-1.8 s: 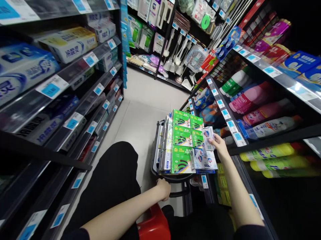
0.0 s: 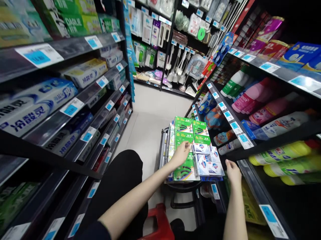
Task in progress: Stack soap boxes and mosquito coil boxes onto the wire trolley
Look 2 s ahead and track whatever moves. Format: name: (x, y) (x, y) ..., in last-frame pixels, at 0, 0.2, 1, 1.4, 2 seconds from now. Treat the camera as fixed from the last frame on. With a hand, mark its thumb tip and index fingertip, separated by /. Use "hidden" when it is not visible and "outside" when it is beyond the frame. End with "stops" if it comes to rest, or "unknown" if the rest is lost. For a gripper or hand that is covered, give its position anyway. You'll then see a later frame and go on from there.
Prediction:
left hand: (192, 150)/(193, 146) (198, 149)/(196, 141) (203, 153)/(199, 141) (206, 165)/(197, 147) (204, 162)/(195, 146)
right hand: (226, 161)/(225, 162) (224, 169)/(223, 168) (222, 163)/(220, 158) (215, 154)/(214, 149) (215, 155)/(213, 149)

